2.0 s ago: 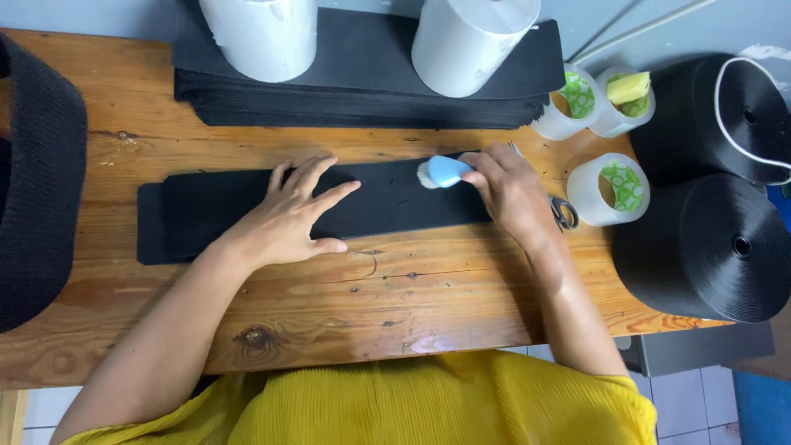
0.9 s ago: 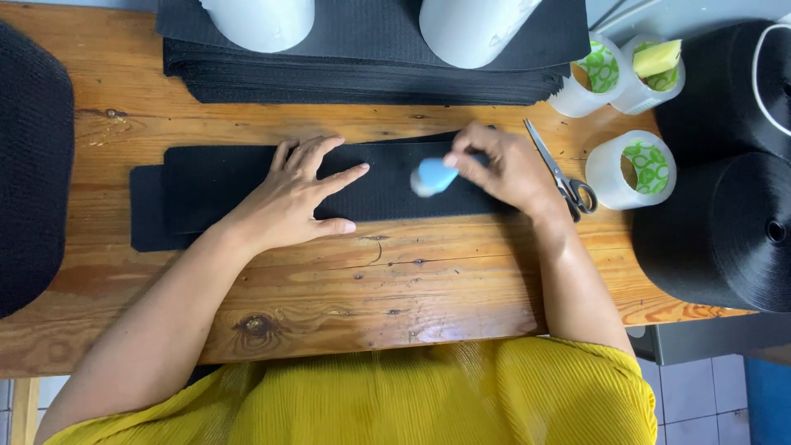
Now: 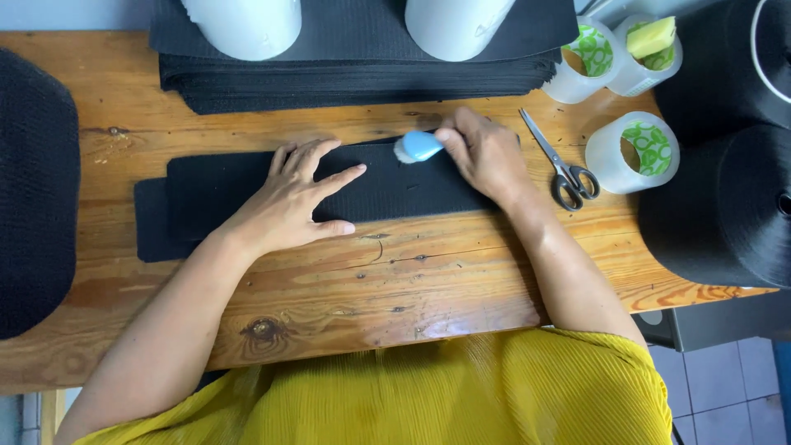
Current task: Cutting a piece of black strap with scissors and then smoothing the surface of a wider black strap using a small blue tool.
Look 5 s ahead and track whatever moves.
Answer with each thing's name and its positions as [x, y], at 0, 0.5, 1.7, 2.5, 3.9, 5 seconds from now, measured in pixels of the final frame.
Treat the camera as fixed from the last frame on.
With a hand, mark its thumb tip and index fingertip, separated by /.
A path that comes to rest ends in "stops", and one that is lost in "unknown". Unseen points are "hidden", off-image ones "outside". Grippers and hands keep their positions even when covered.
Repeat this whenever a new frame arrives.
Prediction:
small blue brush: [423, 146] [436, 133] [419, 163] [418, 172] [433, 164] [432, 143]
right hand: [439, 133]/[447, 136] [457, 117]/[464, 134] [425, 143]/[444, 153] [422, 146]/[447, 160] [437, 144]/[458, 156] [448, 126]/[456, 142]

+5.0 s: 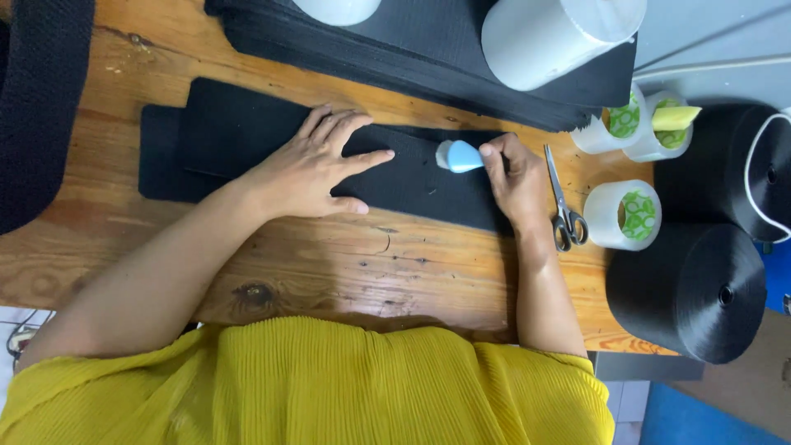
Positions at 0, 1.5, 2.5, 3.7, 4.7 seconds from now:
small blue brush: [463, 156] [455, 184] [454, 149] [452, 128] [438, 174]
left hand: [365, 213]/[385, 159] [372, 214]/[388, 158] [372, 213]/[394, 157] [368, 215]/[385, 141] [368, 217]/[388, 150]
right hand: [485, 146]/[486, 163] [469, 166]/[479, 183] [462, 149]/[477, 148] [459, 144]/[473, 137] [445, 168]/[459, 168]

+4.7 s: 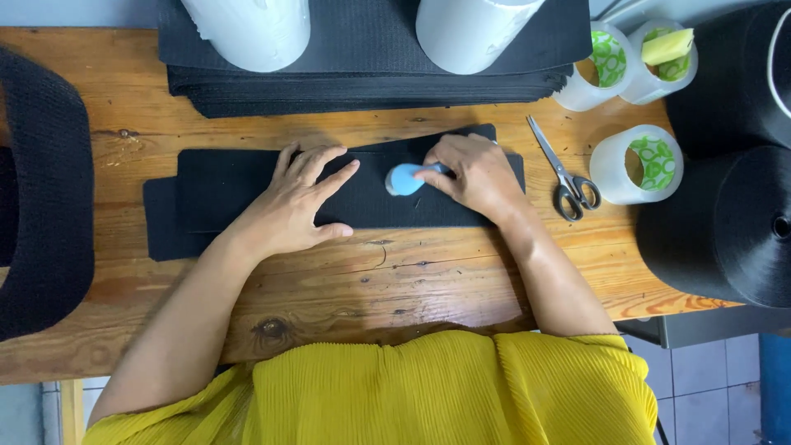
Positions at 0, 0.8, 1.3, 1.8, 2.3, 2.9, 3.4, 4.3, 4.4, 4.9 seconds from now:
small blue brush: [410, 178] [436, 130] [443, 124] [429, 158] [436, 202] [449, 209] [451, 178] [444, 156] [444, 151] [395, 194]
wide plain black strap: [351, 190] [356, 196] [355, 199] [362, 201] [380, 267] [380, 267] [383, 241] [364, 208] stops
black logo strip with white printed backing: [162, 219] [162, 219] [162, 219] [162, 219] [339, 205] [322, 156] [183, 213] stops
left hand: [353, 235]/[357, 167] [356, 236]/[363, 172] [358, 239]/[362, 174] [361, 245]/[364, 172] [325, 211]/[329, 159] [310, 174]/[352, 172] [339, 238]/[349, 212] [364, 255]/[361, 171] [367, 253]/[364, 166] [368, 230]/[364, 170]
right hand: [415, 170]/[431, 166] [448, 140]/[463, 131] [455, 136]/[470, 130] [443, 173]/[453, 154] [449, 210]/[447, 189] [453, 215]/[458, 200] [455, 186]/[462, 170] [463, 169]/[471, 154] [453, 170]/[467, 150] [407, 199]/[414, 186]

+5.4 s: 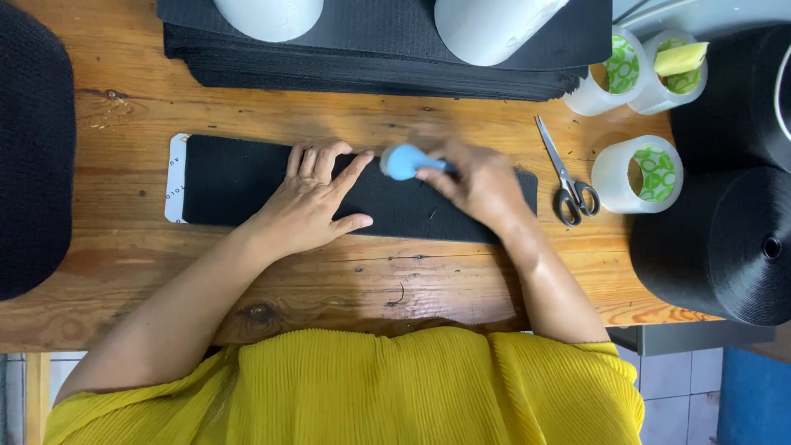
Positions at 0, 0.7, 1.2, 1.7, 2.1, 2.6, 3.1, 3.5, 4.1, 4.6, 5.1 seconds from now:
small blue brush: [408, 162] [417, 147] [430, 135] [439, 128] [435, 130] [444, 127] [410, 161] [414, 139] [403, 162] [400, 167] [406, 158]
right hand: [415, 173]/[427, 159] [428, 160]/[441, 146] [439, 150]/[451, 137] [446, 146]/[459, 132] [441, 146]/[456, 133] [453, 145]/[467, 131] [423, 174]/[432, 159] [421, 154]/[435, 138] [410, 174]/[419, 157] [409, 181]/[416, 162] [417, 172]/[425, 154]

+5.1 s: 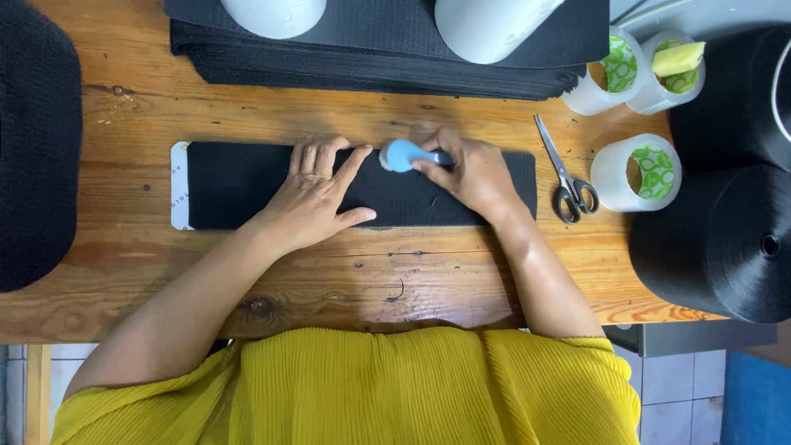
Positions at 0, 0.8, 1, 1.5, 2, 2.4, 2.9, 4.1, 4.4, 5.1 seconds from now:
small blue brush: [407, 155] [431, 181] [453, 130] [453, 126] [446, 123] [438, 122] [419, 123] [426, 167] [451, 128] [426, 153]
right hand: [417, 168]/[425, 150] [435, 182]/[442, 167] [457, 143]/[471, 126] [459, 138]/[473, 123] [451, 136]/[466, 122] [445, 136]/[459, 121] [426, 138]/[439, 125] [431, 171]/[442, 160] [456, 135]/[468, 126] [436, 148]/[443, 146]

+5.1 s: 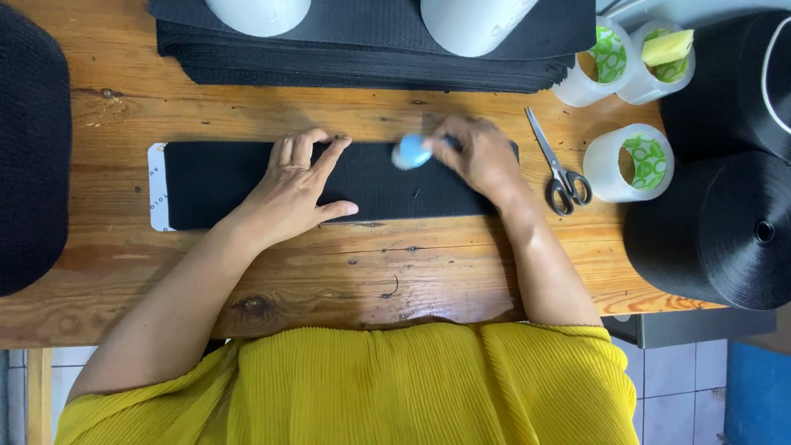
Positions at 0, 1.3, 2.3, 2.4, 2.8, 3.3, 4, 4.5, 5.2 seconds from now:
small blue brush: [417, 150] [421, 120] [416, 149] [414, 159] [419, 151] [396, 176] [435, 122] [436, 141] [416, 180]
left hand: [351, 209]/[347, 142] [385, 206]/[388, 144] [373, 226]/[369, 139] stops
right hand: [426, 144]/[433, 142] [427, 136]/[440, 116] [419, 160]/[432, 142] [417, 170]/[427, 151] [418, 163]/[428, 143] [399, 184]/[403, 161] [434, 136]/[449, 115] [441, 154]/[449, 133] [422, 189]/[420, 165]

